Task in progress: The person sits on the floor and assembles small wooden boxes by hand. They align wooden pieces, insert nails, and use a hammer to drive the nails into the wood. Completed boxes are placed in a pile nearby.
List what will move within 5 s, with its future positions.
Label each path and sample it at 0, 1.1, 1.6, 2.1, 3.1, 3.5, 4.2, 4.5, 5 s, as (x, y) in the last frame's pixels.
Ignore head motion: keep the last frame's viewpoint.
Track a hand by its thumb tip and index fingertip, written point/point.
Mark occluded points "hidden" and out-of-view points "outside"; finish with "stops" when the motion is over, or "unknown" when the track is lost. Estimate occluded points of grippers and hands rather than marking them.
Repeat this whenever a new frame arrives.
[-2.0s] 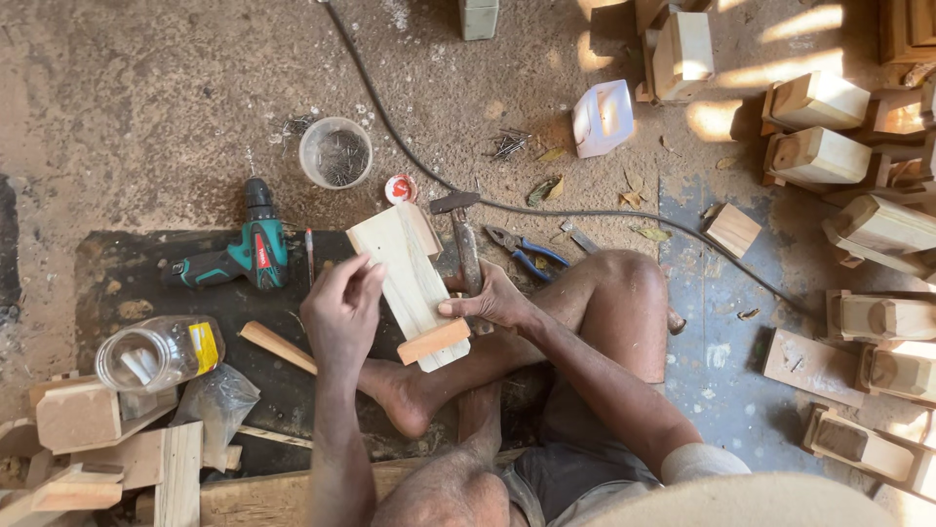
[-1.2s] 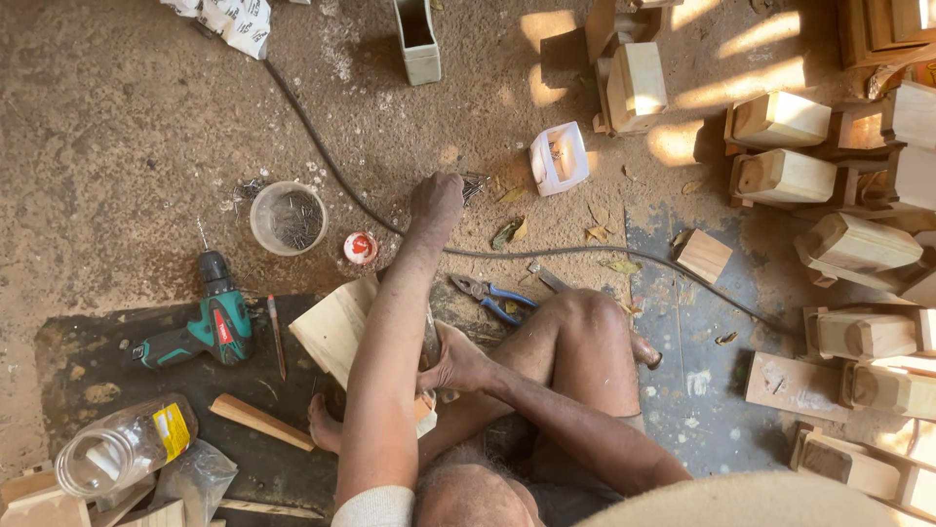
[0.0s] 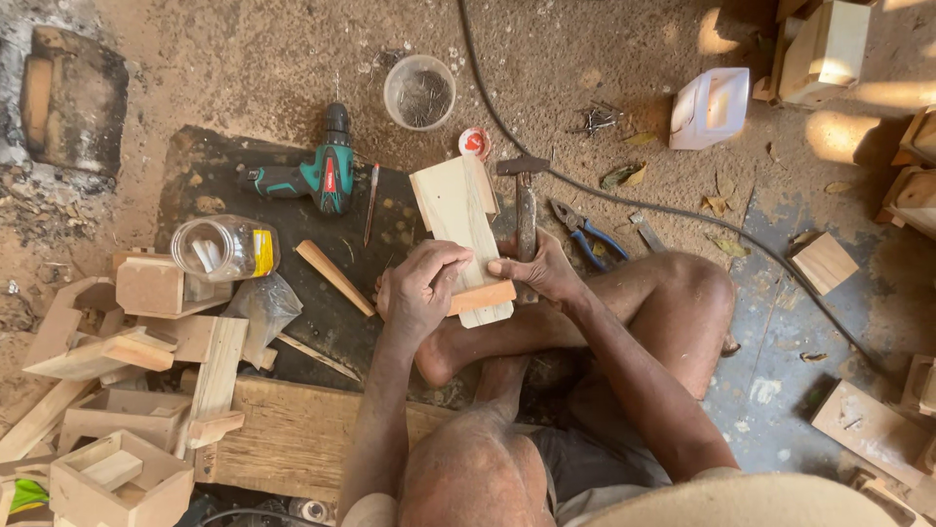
hammer: (525, 212) (530, 213) (529, 214) (534, 207) (512, 271) (514, 267) (530, 226) (531, 224) (544, 247)
small metal nail: (471, 258) (471, 269) (472, 275) (469, 273) (461, 274) stops
left hand: (461, 260)/(462, 248) (468, 277)/(469, 272) (479, 277)/(474, 272) (480, 277)/(460, 252) (479, 274)/(444, 238) (480, 268)/(443, 236) (494, 285)/(433, 235) (512, 319)/(462, 250) (515, 311)/(467, 239)
right hand: (492, 264)/(501, 245) (502, 264)/(520, 245) (504, 265)/(520, 246) (516, 252)/(523, 240) (565, 309)/(538, 264) (561, 313)/(539, 267) (507, 285)/(533, 268) (508, 285)/(533, 267) (572, 291)/(569, 225)

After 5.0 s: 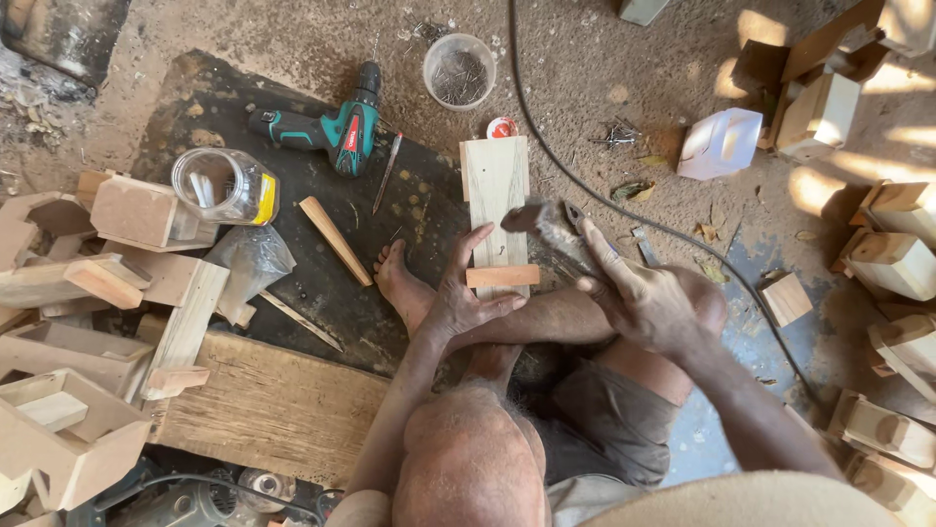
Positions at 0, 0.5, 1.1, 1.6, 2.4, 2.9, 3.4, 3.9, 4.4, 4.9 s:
hammer: (567, 244) (577, 240) (689, 262) (551, 257) (551, 253) (575, 233) (638, 232) (578, 248) (553, 252) (570, 237)
right hand: (586, 291)/(596, 227) (613, 294)/(600, 241) (645, 288)/(659, 254) (599, 300)/(577, 256) (606, 301)/(580, 257) (594, 283)/(586, 227) (591, 279)/(575, 237) (601, 280)/(581, 270) (594, 277)/(558, 250) (601, 279)/(607, 235)

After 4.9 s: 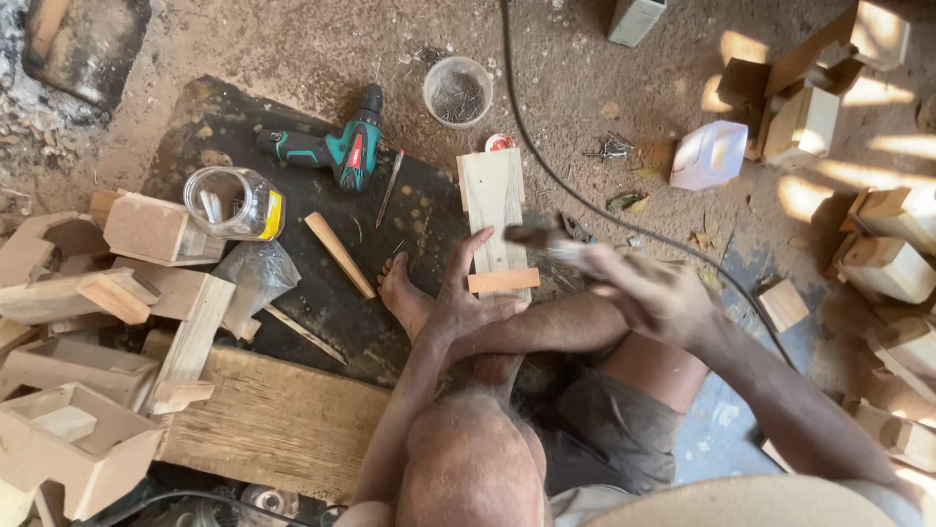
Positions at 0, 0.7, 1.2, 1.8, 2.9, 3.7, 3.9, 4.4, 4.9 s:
hammer: (570, 253) (561, 250) (597, 214) (599, 240) stops
wooden box assembly with pale base: (494, 222) (493, 221) (497, 223) (492, 227) (575, 188) (771, 55) (747, 40) (704, 26) (702, 27)
left hand: (523, 306)/(489, 228) (521, 307)/(488, 229) (518, 305)/(486, 228) (506, 321)/(473, 233) (493, 299)/(491, 278) (487, 314)/(484, 290) (486, 317)/(484, 293) (487, 307)/(485, 285) (477, 295)/(476, 275)
right hand: (602, 294)/(605, 250) (589, 289)/(575, 241) (602, 254)/(596, 232) (517, 303)/(517, 238) (564, 282)/(573, 201) (684, 147)/(740, 88) (685, 129)/(719, 60) (669, 105)/(670, 46) (724, 274)/(772, 254)

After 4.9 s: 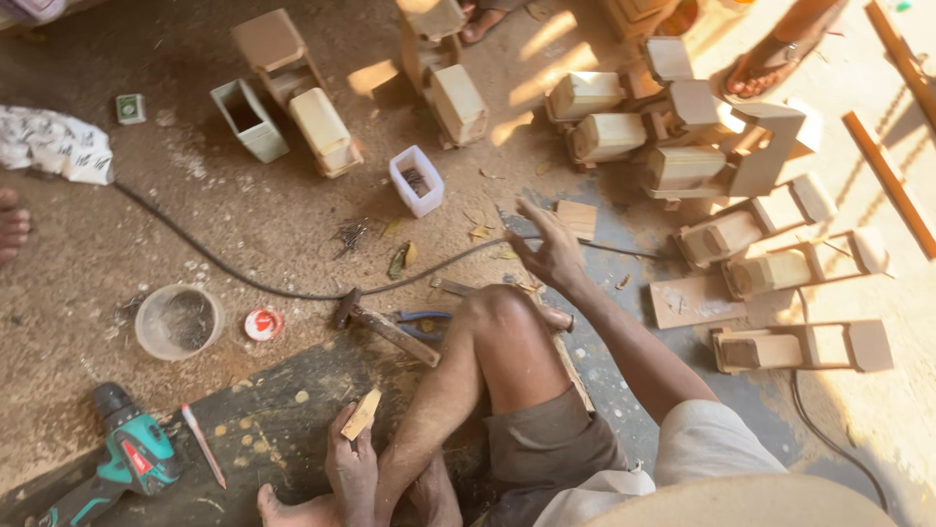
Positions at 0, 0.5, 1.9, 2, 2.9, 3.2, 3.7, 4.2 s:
wooden box assembly with tan base: (641, 129) (641, 129) (622, 128) (614, 134) (420, 272) (365, 311) (301, 347) (287, 383)
small wooden support block: (360, 414) (343, 407) (344, 416) (345, 415) (356, 391) (358, 390) (362, 390) hidden
left hand: (365, 422)/(349, 408) (352, 411)/(335, 400) (353, 419)/(337, 407) (351, 418)/(335, 405) (359, 394)/(344, 383) (367, 391)/(349, 378) (365, 391)/(351, 379) (364, 401)/(358, 396)
right hand: (507, 237)/(520, 196) (648, 229)/(665, 223) (594, 123)/(579, 133) (592, 139)/(577, 141) (454, 294)/(422, 288) (389, 313)/(366, 316) (302, 311)/(271, 354) (290, 356)/(256, 387)

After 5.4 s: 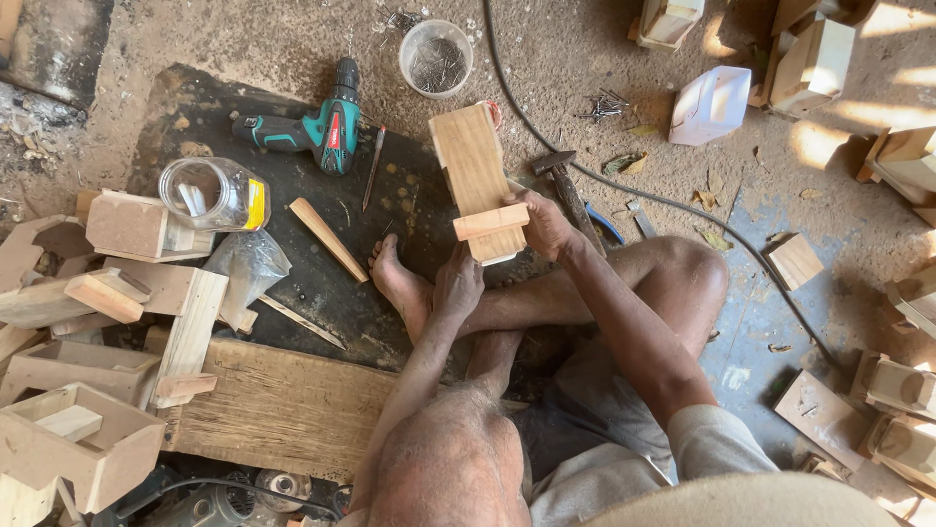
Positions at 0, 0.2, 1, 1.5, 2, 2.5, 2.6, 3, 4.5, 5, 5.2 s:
left hand: (484, 258)/(479, 234) (484, 259)/(476, 230) (377, 225)/(370, 222) (393, 234)/(378, 222) (376, 216)/(370, 210) (372, 210)/(367, 202) (372, 207)/(367, 202) (370, 208)/(364, 200) (474, 260)/(481, 248) (488, 253)/(481, 247) (488, 250)/(473, 238)
right hand: (512, 196)/(489, 181) (511, 201)/(487, 180) (511, 200)/(481, 181) (509, 202)/(488, 182) (508, 204)/(485, 187) (511, 206)/(487, 187) (511, 205)/(487, 186) (506, 206)/(483, 191) (496, 215)/(472, 192) (512, 201)/(521, 183) (545, 223)/(578, 198)

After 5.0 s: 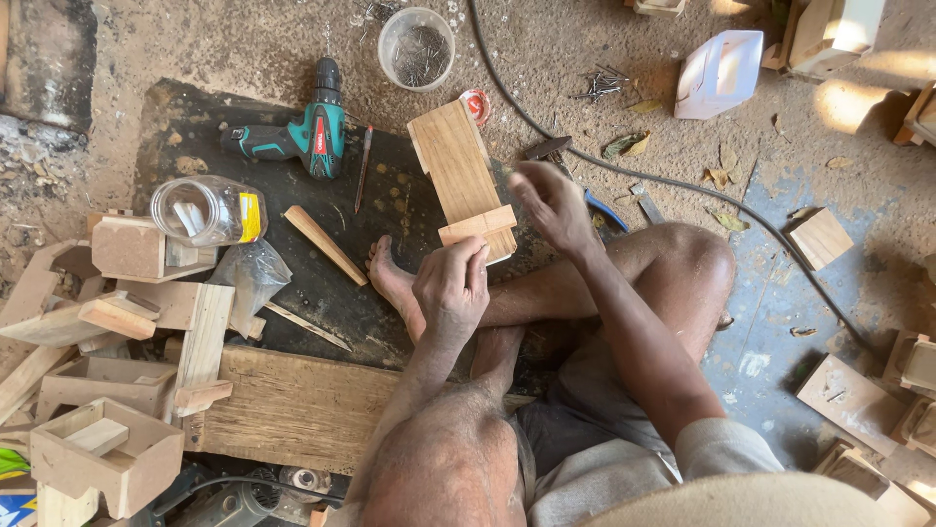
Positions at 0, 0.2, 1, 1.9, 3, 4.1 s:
hammer: (554, 157) (563, 178) (533, 252) (529, 259) (542, 179) (555, 277)
wooden box assembly with tan base: (462, 181) (463, 179) (466, 174) (465, 171) (475, 167) (479, 159)
left hand: (485, 247)/(476, 242) (485, 245)/(468, 235) (496, 239)/(475, 229) (492, 238)/(474, 224) (494, 192)/(496, 183) (498, 192)/(493, 180)
right hand: (512, 188)/(521, 167) (549, 207)/(583, 177) (606, 291)/(587, 239) (598, 294)/(587, 240) (508, 233)/(534, 215) (589, 313)/(587, 262)

